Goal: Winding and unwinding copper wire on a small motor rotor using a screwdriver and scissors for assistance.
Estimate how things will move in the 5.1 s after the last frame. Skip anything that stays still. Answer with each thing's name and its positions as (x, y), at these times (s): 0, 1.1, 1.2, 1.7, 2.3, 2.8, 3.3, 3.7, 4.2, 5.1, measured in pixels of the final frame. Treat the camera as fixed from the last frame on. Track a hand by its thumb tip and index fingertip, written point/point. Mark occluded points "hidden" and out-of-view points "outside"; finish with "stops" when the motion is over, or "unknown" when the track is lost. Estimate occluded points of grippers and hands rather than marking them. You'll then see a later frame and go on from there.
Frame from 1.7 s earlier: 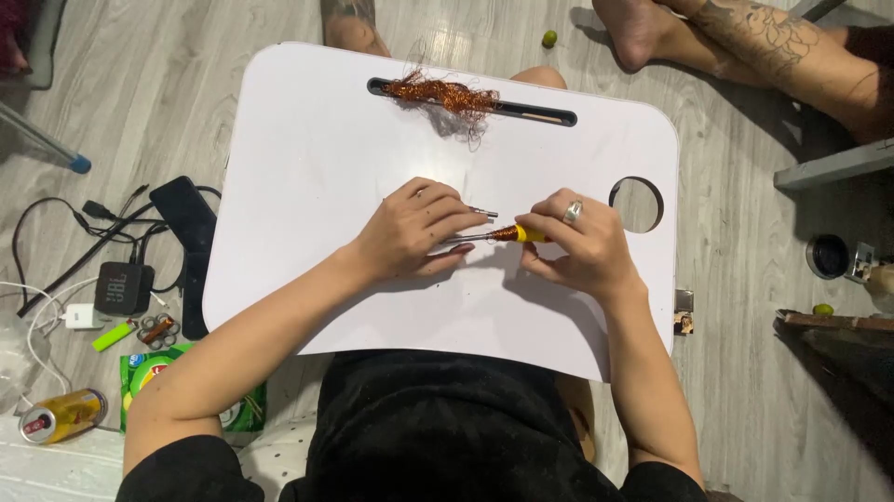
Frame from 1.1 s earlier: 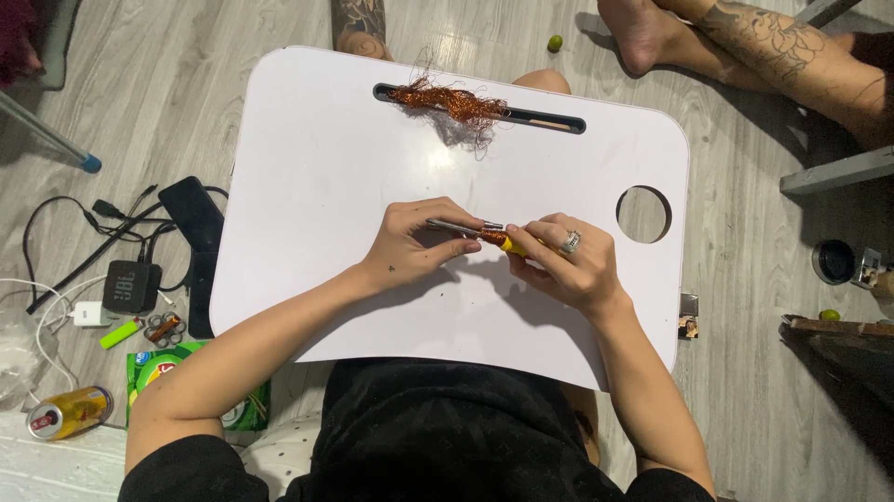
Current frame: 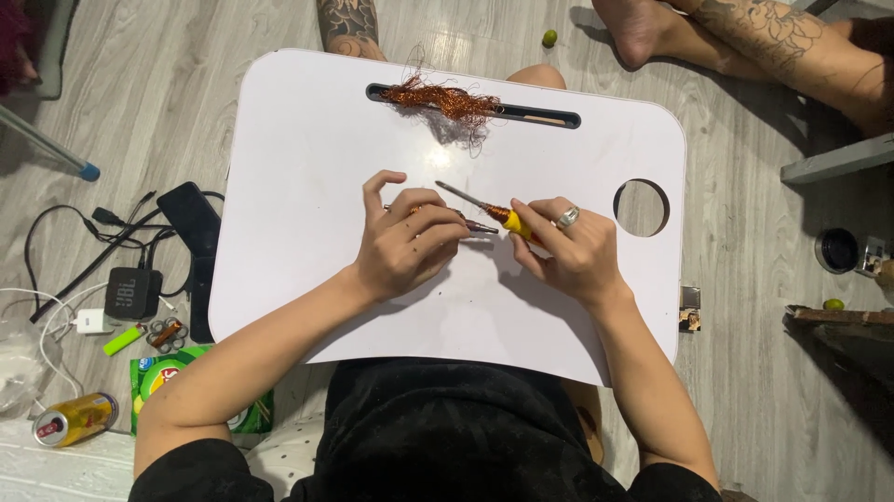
yellow and red screwdriver: (517, 223) (515, 215) (520, 205) (514, 238) (517, 218) (525, 215) (522, 223) (517, 230) (505, 234) (497, 243)
left hand: (459, 223)/(469, 233) (444, 190)/(435, 204) (451, 198)/(441, 211) (421, 165)/(428, 179) (452, 198)/(439, 208) (422, 193)/(436, 202) (463, 213)/(456, 211) (468, 222)/(463, 221) (471, 220)/(463, 219) (470, 236)/(464, 239)
right hand: (515, 226)/(517, 205) (518, 221)/(512, 200) (523, 212)/(517, 189) (498, 245)/(495, 223) (513, 210)/(508, 207) (518, 205)/(508, 204) (520, 213)/(507, 216) (520, 219)/(506, 226) (508, 223)/(498, 234) (493, 239)/(486, 235)

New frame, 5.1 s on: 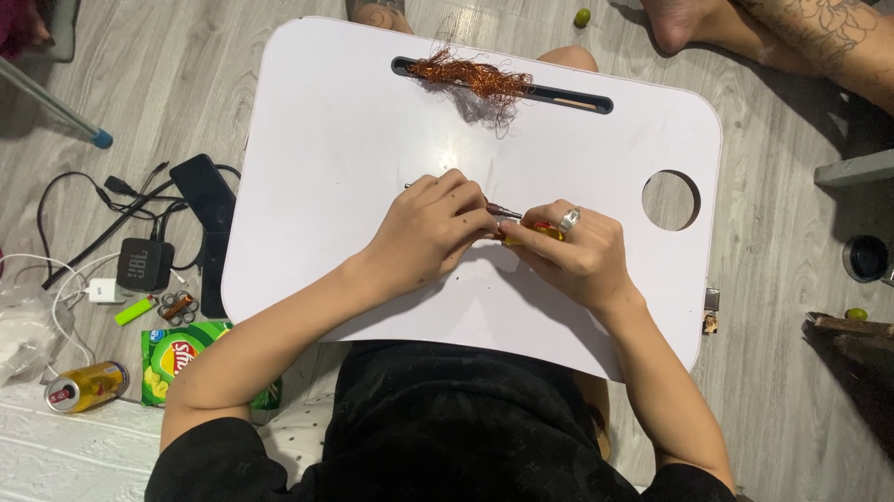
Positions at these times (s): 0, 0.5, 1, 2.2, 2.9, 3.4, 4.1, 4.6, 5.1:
left hand: (493, 226)/(485, 228) (479, 204)/(485, 187) (467, 208)/(472, 176) (470, 231)/(485, 218) (491, 224)/(522, 212) (479, 210)/(459, 209) (494, 213)/(489, 212) (486, 207)/(478, 211) (478, 220)/(475, 224)
right hand: (515, 229)/(508, 225) (517, 233)/(514, 220) (515, 235)/(511, 222) (510, 241)/(503, 229) (509, 241)/(509, 233) (522, 228)/(526, 202) (511, 240)/(510, 210) (504, 235)/(507, 205) (516, 233)/(500, 218)

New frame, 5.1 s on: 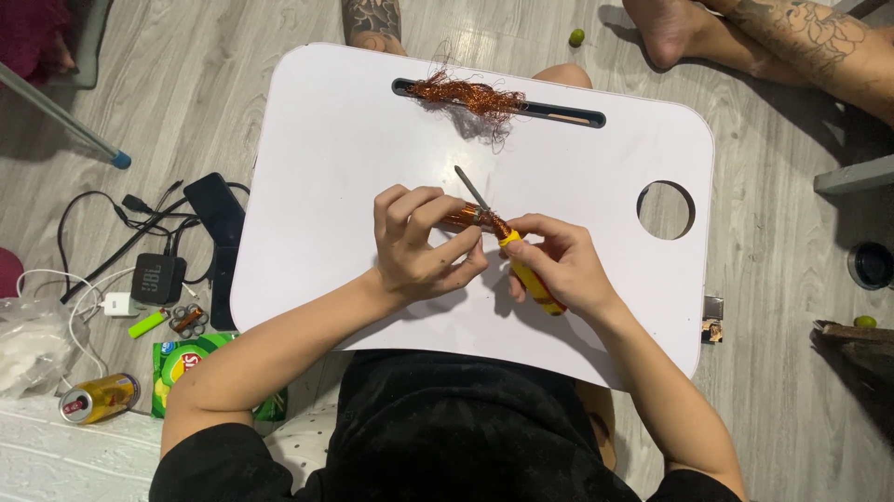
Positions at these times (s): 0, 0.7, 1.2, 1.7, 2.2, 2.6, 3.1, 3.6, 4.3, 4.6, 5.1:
yellow and red screwdriver: (511, 243) (509, 248) (511, 242) (515, 244) (534, 244) (540, 232) (560, 201) (562, 206) (571, 200) (571, 196) (574, 206)
left hand: (475, 232)/(473, 236) (475, 221)/(474, 219) (475, 217)/(479, 218) (439, 168)/(450, 185) (423, 153)/(438, 168) (426, 155)/(441, 168) (435, 163)/(449, 176) (389, 134)/(409, 143) (375, 123)/(392, 130) (405, 132)/(419, 140) (425, 148)/(434, 144)
right hand: (513, 244)/(497, 231) (525, 239)/(489, 225) (527, 232)/(492, 217) (530, 235)/(502, 203) (534, 249)/(516, 218) (545, 226)/(520, 217) (550, 200)/(538, 188) (551, 210)/(543, 196) (565, 204)/(563, 195) (561, 198)/(561, 188) (541, 217)/(533, 180)

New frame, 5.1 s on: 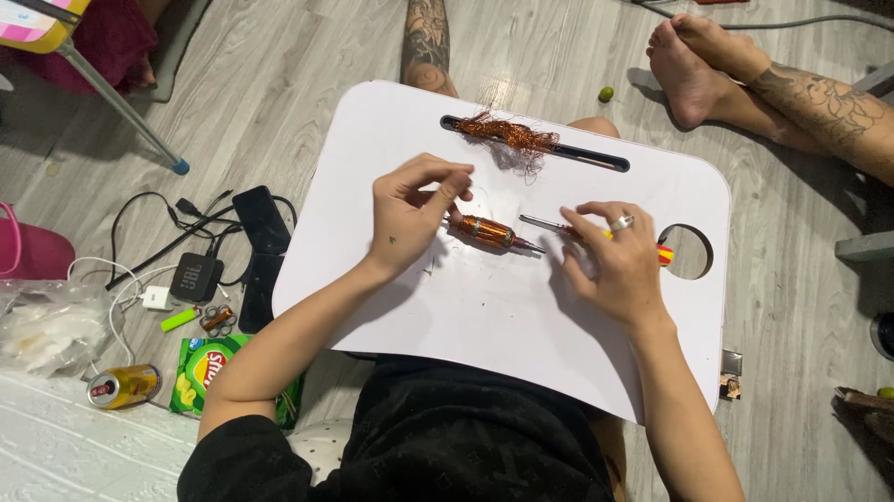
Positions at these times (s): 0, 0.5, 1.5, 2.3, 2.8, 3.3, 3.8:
yellow and red screwdriver: (598, 237) (555, 239) stops
copper-wound motor rotor: (487, 233) (487, 233) (497, 226) (508, 260) (485, 221) (494, 230) (486, 229)
left hand: (466, 172)/(474, 169) (519, 254)/(518, 247) (509, 241)/(508, 214) (518, 278)/(530, 254) (499, 225)/(511, 207) (519, 240)/(525, 221) (510, 234)/(515, 230)
right hand: (565, 246)/(560, 211) (534, 270)/(524, 255) (583, 228)/(575, 219) (677, 205)/(676, 194) (540, 251)/(538, 248) (528, 245)/(524, 237) (514, 253)/(510, 247)

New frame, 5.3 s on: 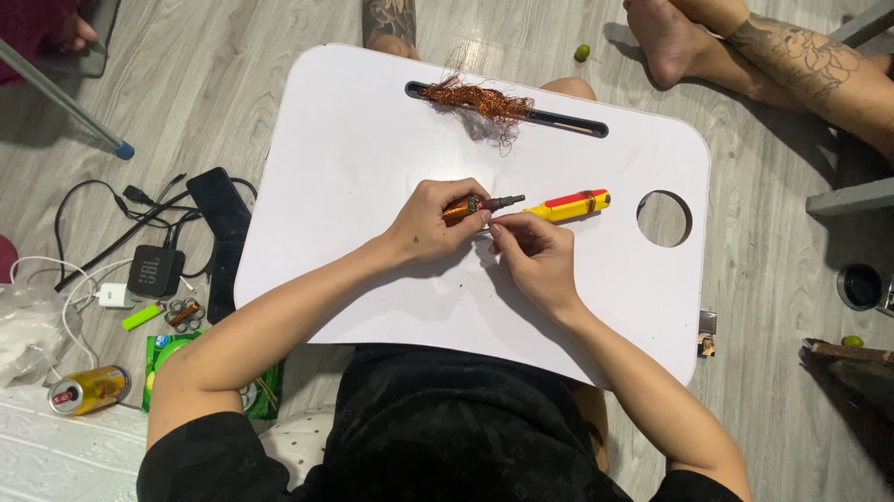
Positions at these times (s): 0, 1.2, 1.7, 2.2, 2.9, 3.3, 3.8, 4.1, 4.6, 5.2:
copper-wound motor rotor: (464, 208) (465, 226) (452, 216) (457, 228) (467, 239) (465, 239) (466, 221) (468, 226) (471, 233) (473, 246)
left hand: (490, 212)/(490, 211) (480, 231)/(456, 227) (472, 220)/(461, 216) (481, 234)/(482, 232) (485, 249)/(490, 244) (486, 245)/(489, 243) (473, 219)/(480, 233) (479, 225)/(486, 238) (483, 240)/(485, 252) (493, 248)/(486, 231)
right hand: (492, 229)/(487, 224) (504, 244)/(492, 233) (502, 248)/(498, 246) (487, 256)/(486, 252) (487, 261)/(491, 264) (487, 251)/(490, 255) (498, 243)/(487, 231) (497, 247)/(501, 229) (497, 244)/(494, 242) (496, 237)/(495, 235)

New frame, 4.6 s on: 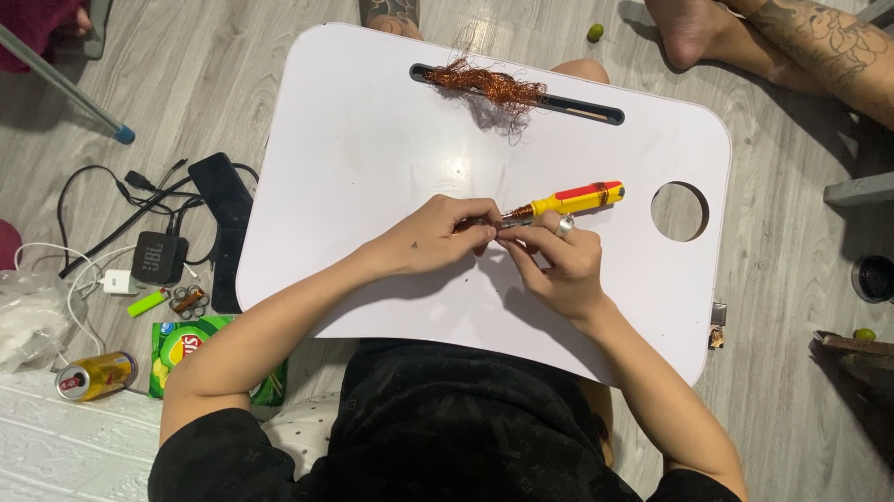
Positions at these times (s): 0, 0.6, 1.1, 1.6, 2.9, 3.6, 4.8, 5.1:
copper-wound motor rotor: (478, 223) (480, 236) (482, 229) (483, 229) (465, 224) (470, 253) (473, 247) (462, 216)
left hand: (490, 230)/(493, 243) (500, 239)/(494, 221) (501, 234)/(492, 218) (504, 239)/(494, 221) (486, 225)/(493, 226) (480, 264)/(492, 242) (482, 254)/(496, 228) (491, 220)/(494, 208)

